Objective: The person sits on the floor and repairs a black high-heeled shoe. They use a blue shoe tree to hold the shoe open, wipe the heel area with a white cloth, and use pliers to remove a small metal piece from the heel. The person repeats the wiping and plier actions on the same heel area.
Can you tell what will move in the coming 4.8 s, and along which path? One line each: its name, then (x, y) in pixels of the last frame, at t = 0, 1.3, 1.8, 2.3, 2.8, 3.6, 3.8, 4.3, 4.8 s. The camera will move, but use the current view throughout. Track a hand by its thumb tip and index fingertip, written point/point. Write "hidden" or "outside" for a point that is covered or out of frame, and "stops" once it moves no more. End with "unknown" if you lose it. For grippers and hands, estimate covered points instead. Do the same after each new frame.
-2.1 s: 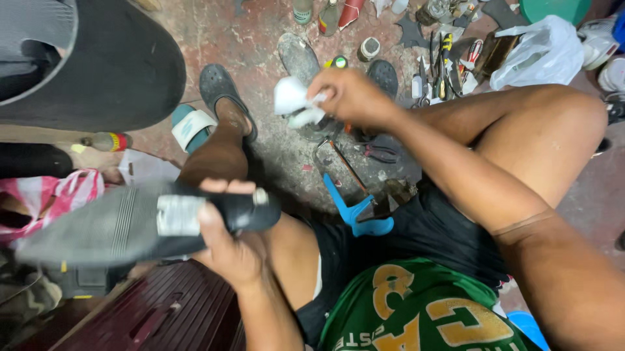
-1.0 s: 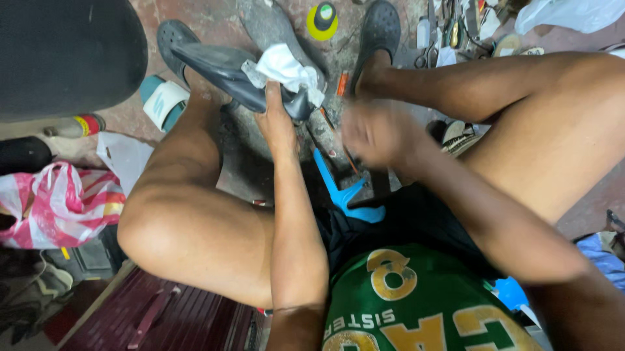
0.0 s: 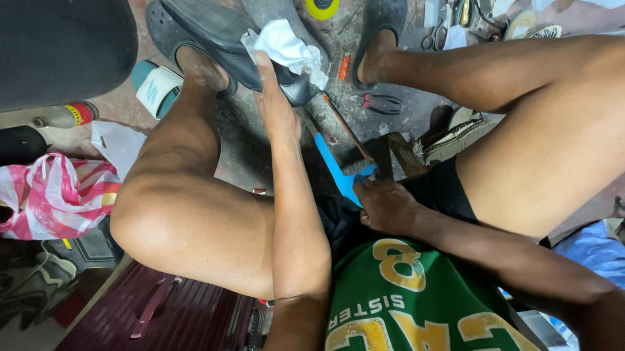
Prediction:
black high-heeled shoe: (229, 41) (237, 43) (233, 44) (235, 49) (236, 48) (243, 49) (243, 48) (242, 39) (248, 37)
white cloth: (288, 49) (286, 51) (284, 52) (282, 61) (282, 62) (285, 60) (285, 60) (286, 51) (292, 46)
blue hacksaw: (337, 156) (412, 78) (322, 56) (303, 59) (303, 56) (306, 63) (306, 62) (316, 61) (305, 54)
left hand: (257, 57)/(267, 47) (262, 66)/(286, 68) (259, 67)/(283, 67) (255, 81)/(286, 73) (255, 81)/(290, 80) (262, 75)/(290, 74) (261, 74)/(289, 74) (266, 61)/(291, 69) (265, 51)/(289, 57)
right hand: (357, 215)/(360, 194) (458, 167)/(450, 164) (364, 108)/(363, 111) (355, 111)/(363, 119) (363, 112)/(365, 121) (360, 113)/(366, 124) (359, 113)/(367, 123) (372, 125)/(379, 138) (350, 113)/(366, 123)

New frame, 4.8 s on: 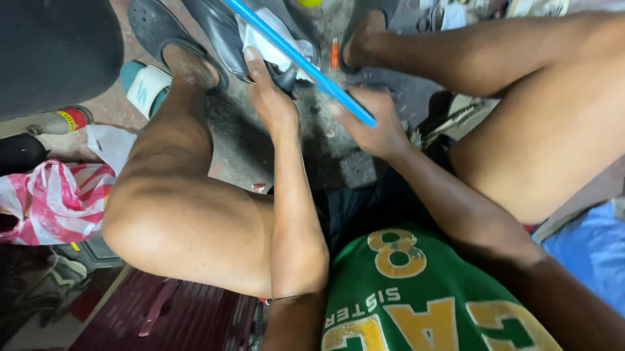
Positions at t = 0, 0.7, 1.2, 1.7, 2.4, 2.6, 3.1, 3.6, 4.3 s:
black high-heeled shoe: (227, 37) (225, 35) (233, 44) (241, 41) (237, 55) (238, 49) (232, 44) (221, 61) (225, 78)
white cloth: (273, 44) (273, 33) (281, 33) (287, 31) (281, 44) (281, 42) (287, 43) (278, 70) (281, 79)
blue hacksaw: (288, 51) (308, 60) (312, 60) (323, 58) (319, 73) (322, 84) (320, 71) (311, 48) (309, 72)
left hand: (244, 52)/(272, 54) (240, 47)/(261, 45) (249, 46)/(259, 42) (258, 42)/(259, 37) (250, 44)/(268, 51) (250, 44)/(270, 51) (249, 45)/(277, 61) (240, 87)/(275, 86) (234, 103)/(264, 78)
right hand: (336, 112)/(353, 121) (342, 119)/(348, 124) (326, 98)/(335, 107) (332, 93)/(342, 108) (326, 105)/(338, 119) (336, 120)/(340, 129) (346, 125)/(347, 130) (298, 93)/(307, 78) (301, 120)/(303, 99)

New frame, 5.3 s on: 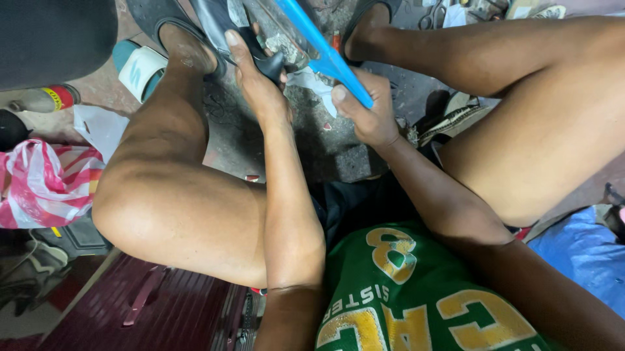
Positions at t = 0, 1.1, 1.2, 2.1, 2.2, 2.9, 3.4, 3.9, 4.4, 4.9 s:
black high-heeled shoe: (227, 21) (233, 18) (233, 18) (211, 15) (210, 12) (236, 12) (255, 22) (236, 11) (257, 46) (260, 33)
blue hacksaw: (312, 41) (301, 41) (301, 44) (227, 38) (230, 36) (299, 41) (277, 38) (279, 53) (300, 69) (276, 54)
left hand: (228, 40)/(258, 27) (229, 40)/(263, 30) (232, 39)/(265, 31) (230, 49)/(257, 29) (229, 49)/(254, 29) (238, 22)/(270, 34) (250, 30)/(277, 43) (230, 35)/(256, 45) (239, 25)/(266, 45) (238, 12)/(262, 44)
right hand: (338, 90)/(334, 95) (328, 91)/(330, 100) (327, 95)/(331, 104) (298, 120)/(307, 111) (298, 118)/(308, 110) (334, 108)/(337, 113) (317, 106)/(329, 107) (329, 125)/(339, 125) (331, 119)/(343, 125) (310, 103)/(322, 102)

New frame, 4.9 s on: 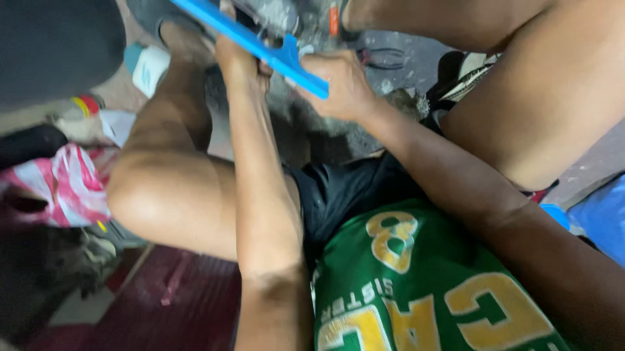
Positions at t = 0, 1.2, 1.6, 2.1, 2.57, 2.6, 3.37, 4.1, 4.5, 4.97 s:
black high-heeled shoe: (244, 20) (250, 25) (262, 40) (249, 41) (244, 35) (243, 36) (254, 34) (261, 27) stops
blue hacksaw: (254, 39) (308, 20) (302, 15) (293, 21) (281, 25) (280, 25) (290, 27) (324, 36) (318, 31) (311, 24)
left hand: (219, 1)/(248, 30) (218, 17)/(229, 20) (280, 58)/(253, 19) (269, 57)/(254, 40) (267, 52)/(252, 36) (266, 52)/(252, 36) (275, 44)/(258, 29) (277, 39)/(260, 27) (278, 31)/(259, 21) (278, 32)/(262, 25)
right hand: (295, 84)/(307, 82) (310, 44)/(327, 66) (302, 39)/(317, 64) (317, 63)/(326, 80) (308, 68)/(321, 87) (309, 69)/(319, 86) (313, 66)/(319, 83) (345, 78)/(358, 102) (320, 61)/(335, 78) (309, 45)/(323, 68)

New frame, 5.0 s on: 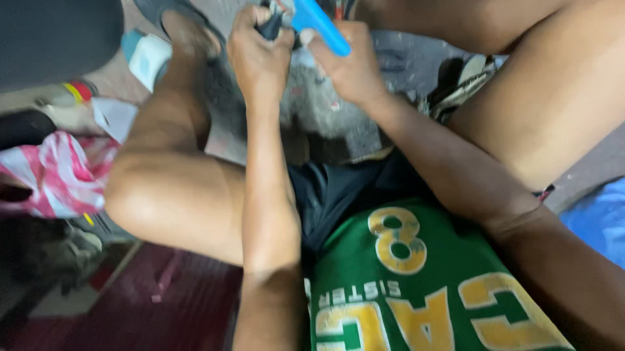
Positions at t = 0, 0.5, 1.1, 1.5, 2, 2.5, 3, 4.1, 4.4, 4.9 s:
black high-heeled shoe: (270, 25) (274, 20) (268, 39) (283, 33) (294, 41) (298, 46) (288, 48) (312, 50) (303, 56) (305, 54)
blue hacksaw: (317, 21) (342, 36) (307, 18) (317, 19) (326, 28) (321, 30) (302, 22) (342, 49) (303, 32) (309, 18)
left hand: (285, 28)/(269, 19) (286, 28)/(272, 22) (262, 22)/(255, 18) (249, 16)/(261, 23) (250, 12)/(270, 22) (253, 6)/(273, 21) (255, 11)/(260, 15) outside/(281, 12) outside/(281, 12) outside/(275, 11)
right hand: (315, 42)/(326, 65) (351, 76)/(362, 96) (315, 45)/(327, 67) (317, 44)/(329, 68) (325, 54)/(334, 72) (336, 75)/(348, 88) (305, 44)/(323, 63) (347, 88)/(366, 107) (300, 49)/(305, 44) (299, 40)/(326, 47)

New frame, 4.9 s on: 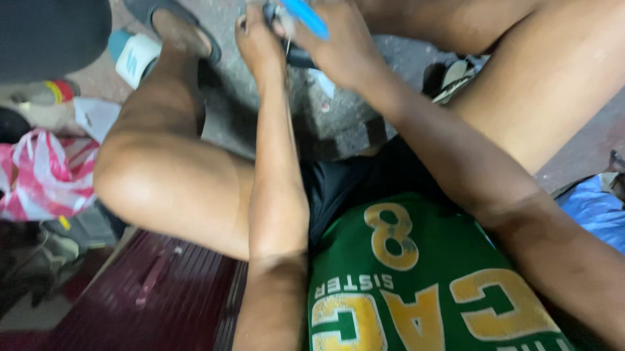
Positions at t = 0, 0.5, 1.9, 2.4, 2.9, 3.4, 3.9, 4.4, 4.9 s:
black high-heeled shoe: (297, 55) (298, 52) (318, 181) (347, 206) (362, 190) (379, 199) (351, 204) (338, 157) (330, 114)
blue hacksaw: (305, 17) (306, 16) (395, 91) (415, 119) (431, 84) outside (513, 19) hidden hidden
left hand: outside/(269, 13) outside/(269, 6) (268, 159)/(279, 144) (321, 184)/(311, 181) (324, 149)/(327, 156) (281, 128)/(312, 142) (255, 131)/(289, 148) (286, 128)/(298, 126) (300, 87)/(300, 94)
right hand: (295, 36)/(320, 45) (295, 39)/(324, 55) (344, 156)/(390, 164) (363, 175)/(384, 170) (379, 150)/(420, 153) (590, 84)/(580, 92) (528, 69)/(509, 98) (458, 105)/(464, 110) (446, 108)/(450, 113)

